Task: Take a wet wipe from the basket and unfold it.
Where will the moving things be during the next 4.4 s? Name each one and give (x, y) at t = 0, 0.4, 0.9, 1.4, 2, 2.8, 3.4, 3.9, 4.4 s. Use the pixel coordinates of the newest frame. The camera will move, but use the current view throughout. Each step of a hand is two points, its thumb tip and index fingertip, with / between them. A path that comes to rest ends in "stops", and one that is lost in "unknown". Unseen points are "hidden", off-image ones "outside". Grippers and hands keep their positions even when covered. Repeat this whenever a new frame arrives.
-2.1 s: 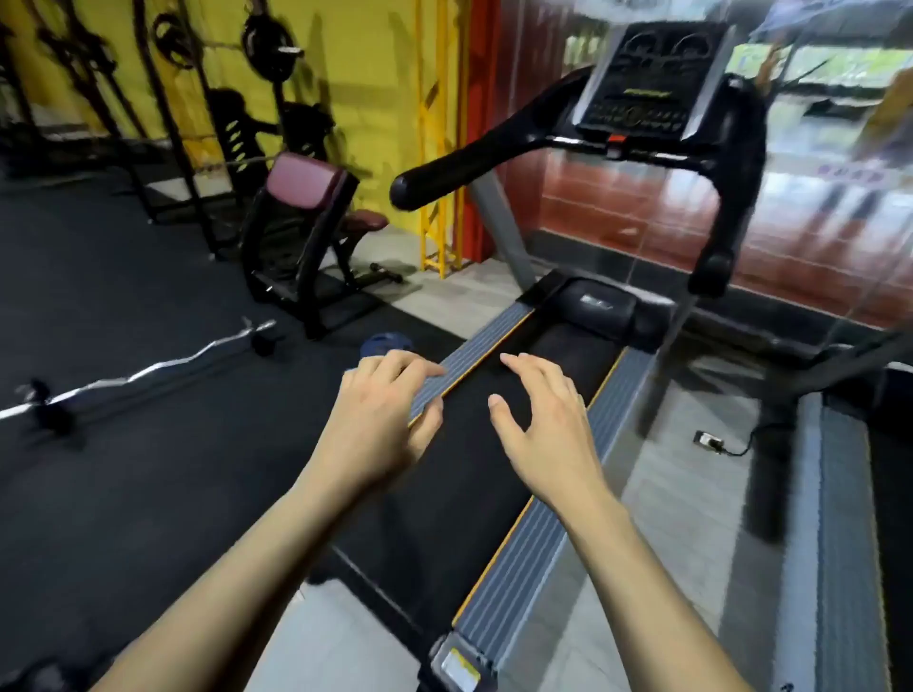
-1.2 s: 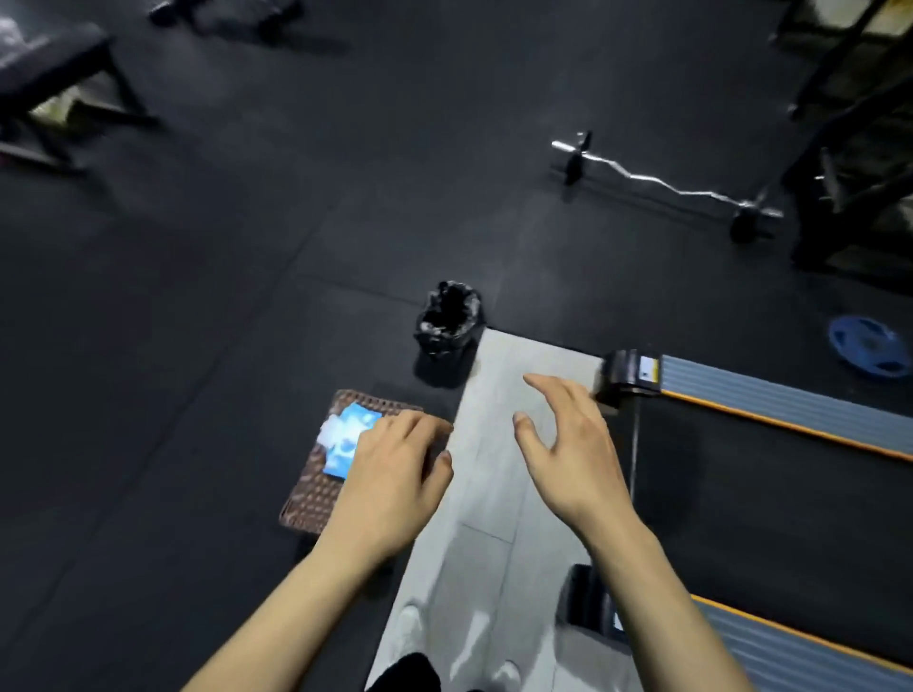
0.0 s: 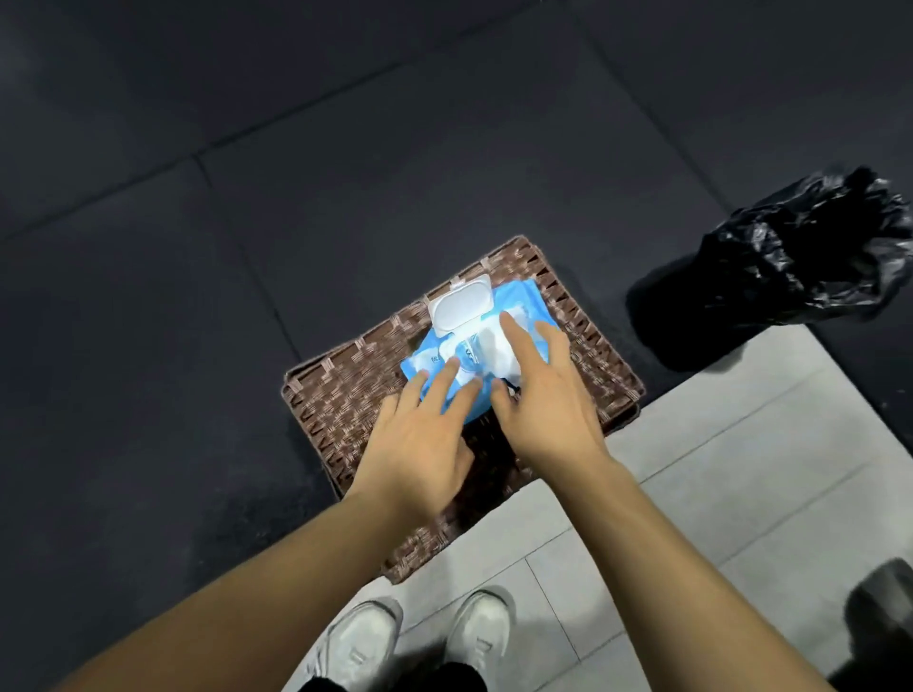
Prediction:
white wet wipe: (498, 344) (502, 345) (553, 346) hidden hidden hidden hidden hidden hidden
left hand: (460, 439)/(472, 377) (463, 435)/(471, 380) (486, 384)/(498, 374) unknown
right hand: (494, 382)/(506, 319) (517, 351)/(513, 338) (565, 378)/(569, 358) unknown

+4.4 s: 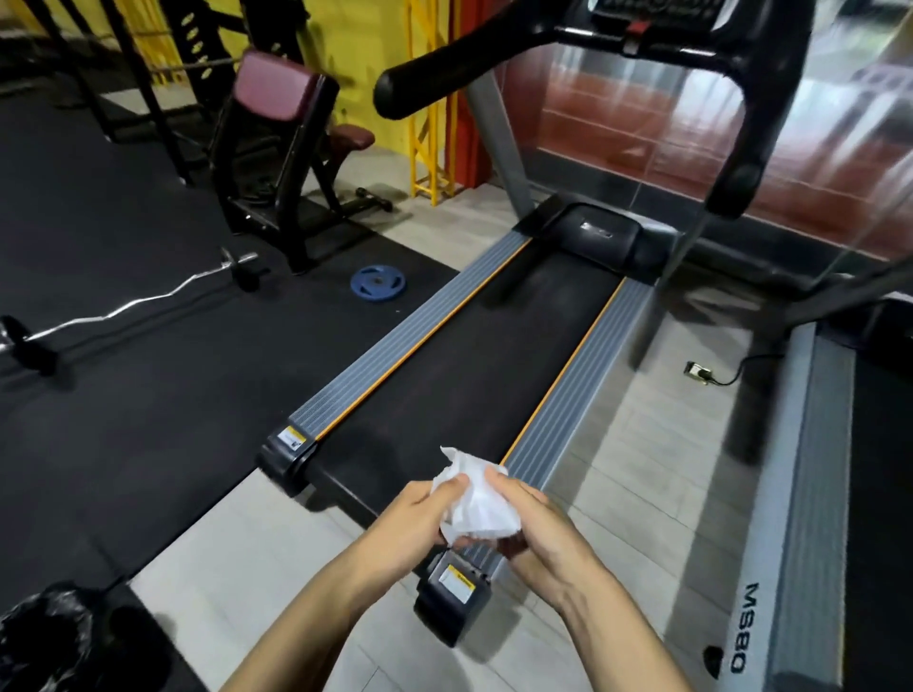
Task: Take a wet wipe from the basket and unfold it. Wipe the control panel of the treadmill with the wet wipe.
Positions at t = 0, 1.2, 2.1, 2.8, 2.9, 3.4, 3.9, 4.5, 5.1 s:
white wet wipe: (476, 501) (800, 289) (753, 54) (633, 43) (610, 25) outside outside outside outside
left hand: (463, 474)/(491, 498) (761, 271)/(799, 275) (709, 74)/(725, 60) (608, 52)/(607, 53) (583, 34)/(582, 36) outside outside outside outside
right hand: (486, 470)/(467, 482) (805, 283)/(820, 249) (753, 60)/(750, 43) (640, 43)/(629, 42) (614, 29)/(604, 26) outside outside outside outside

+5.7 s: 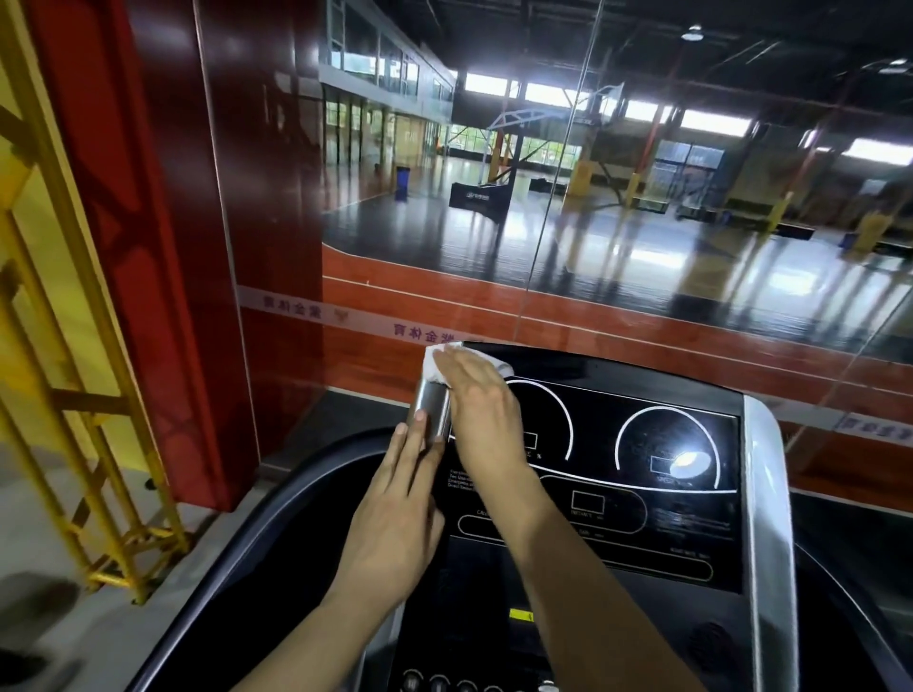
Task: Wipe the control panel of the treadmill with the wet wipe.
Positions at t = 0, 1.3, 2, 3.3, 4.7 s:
white wet wipe: (454, 361) (665, 385) (731, 397) (472, 383) (478, 451)
left hand: (431, 511)/(437, 441) (450, 507)/(436, 444) (562, 538)/(559, 471) (410, 581)/(421, 496) (485, 613)/(480, 523)
right hand: (461, 396)/(445, 357) (674, 422)/(672, 382) (734, 429)/(718, 384) (499, 414)/(480, 372) (497, 481)/(486, 435)

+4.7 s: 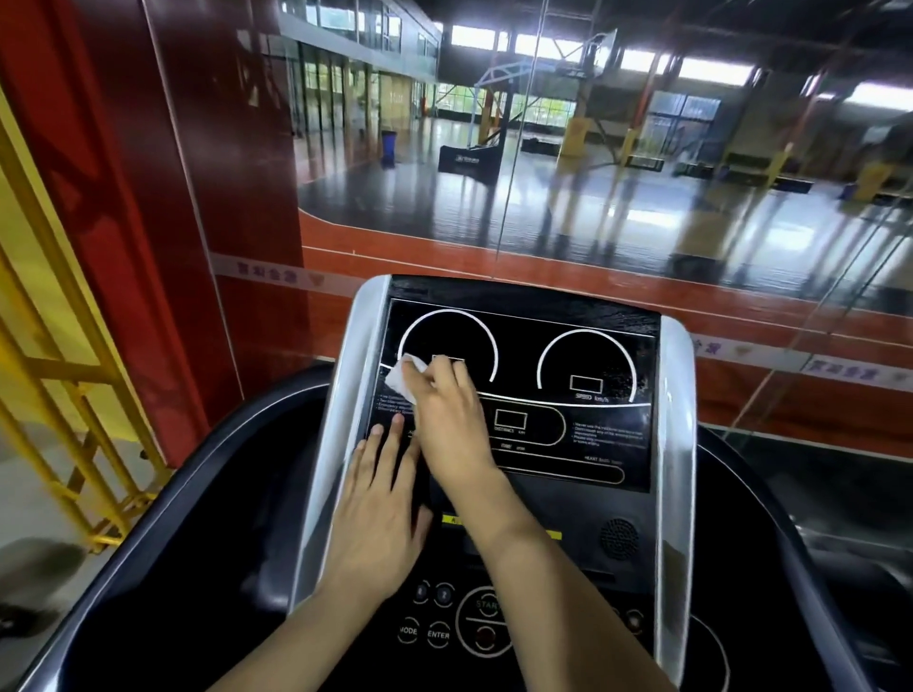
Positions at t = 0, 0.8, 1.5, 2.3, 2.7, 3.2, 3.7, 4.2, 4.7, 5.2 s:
white wet wipe: (405, 377) (509, 376) (374, 289) (337, 398) (371, 347) (408, 358) (381, 407) (614, 353) (478, 366) (580, 413)
left hand: (413, 519)/(409, 442) (473, 511)/(476, 443) (330, 516)/(363, 434) (317, 525)/(338, 446) (323, 534)/(341, 453) (338, 528)/(342, 448) (340, 533)/(346, 462) (390, 542)/(409, 474) (421, 549)/(431, 481) (486, 570)/(487, 508)
right hand: (424, 404)/(412, 362) (539, 420)/(516, 360) (389, 309)/(373, 285) (365, 426)/(346, 380) (400, 383)/(381, 331) (442, 392)/(414, 350) (403, 435)/(383, 393) (602, 372)/(622, 350) (487, 400)/(470, 366) (586, 437)/(582, 407)

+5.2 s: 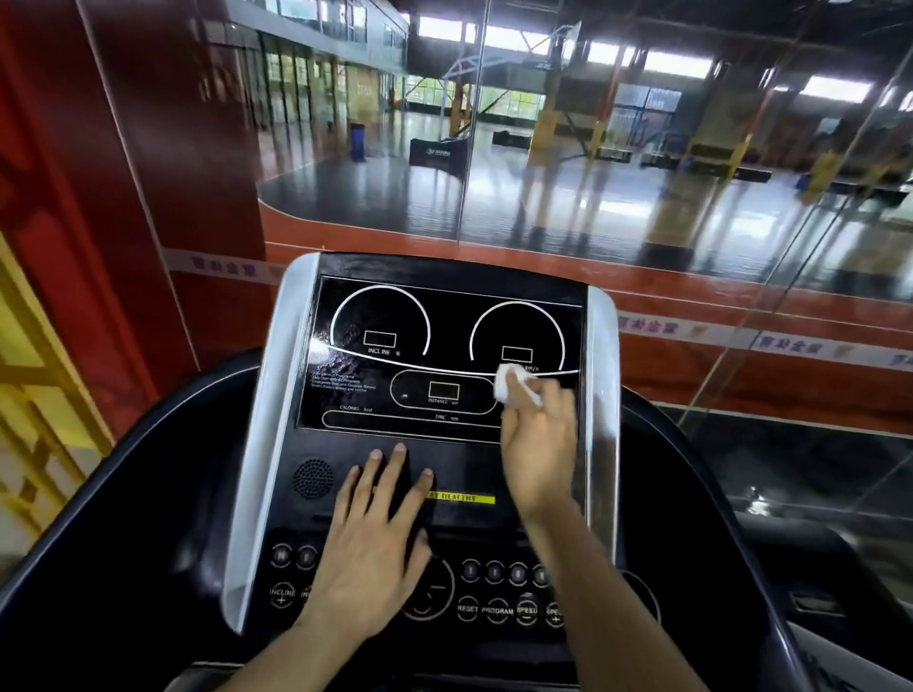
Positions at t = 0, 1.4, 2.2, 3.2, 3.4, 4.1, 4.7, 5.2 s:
white wet wipe: (512, 382) (308, 414) (289, 422) (293, 337) (286, 432) (278, 480) (304, 474) (466, 488)
left hand: (419, 536)/(423, 478) (284, 566)/(267, 499) (275, 640)/(269, 530) (275, 595)/(259, 502) (222, 590)/(245, 519) (223, 600)/(228, 521) (268, 613)/(263, 528) (273, 609)/(269, 529)
right hand: (517, 405)/(514, 377) (340, 448)/(310, 399) (311, 448)/(292, 407) (308, 353)/(301, 319) (304, 458)/(292, 416) (300, 513)/(282, 466) (314, 515)/(315, 467) (466, 512)/(478, 492)

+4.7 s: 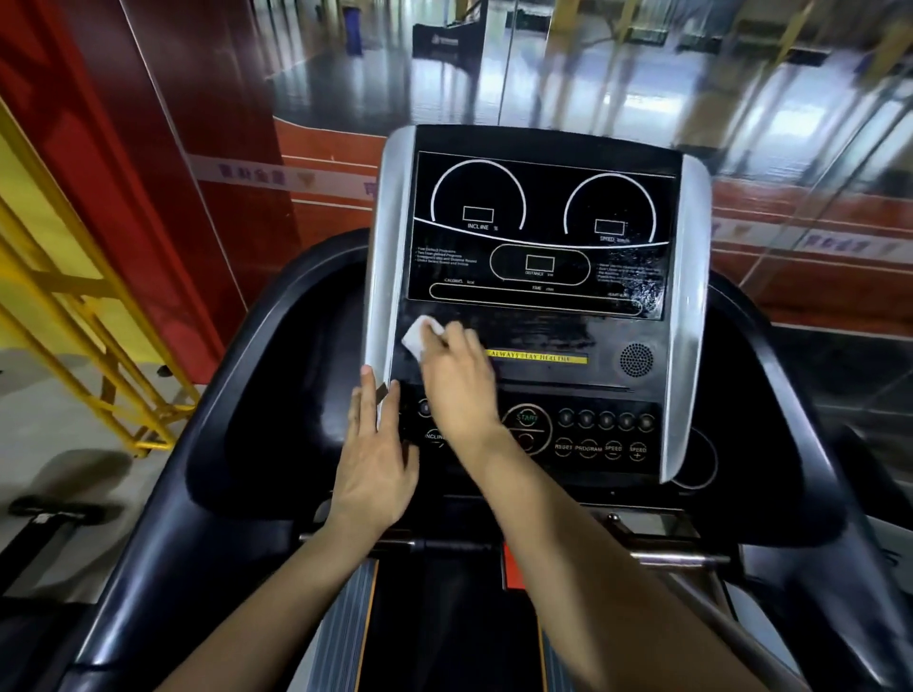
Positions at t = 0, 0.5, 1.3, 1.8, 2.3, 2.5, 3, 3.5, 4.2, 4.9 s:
white wet wipe: (421, 337) (563, 348) (533, 362) (576, 339) (594, 337) (616, 344) (642, 397) (576, 408) (386, 423) (492, 422)
left hand: (406, 445)/(392, 381) (411, 441)/(397, 382) (437, 436)/(427, 370) (533, 441)/(541, 380) (537, 448)/(541, 383) (529, 450)/(539, 384) (532, 445)/(544, 379) (456, 461)/(457, 395) (374, 505)/(365, 436) (395, 514)/(393, 442)
right hand: (433, 371)/(430, 331) (564, 368)/(573, 352) (546, 374)/(543, 357) (582, 350)/(585, 335) (601, 349)/(603, 341) (628, 361)/(625, 354) (643, 409)/(642, 408) (584, 414)/(583, 410) (399, 444)/(393, 429) (501, 443)/(498, 431)

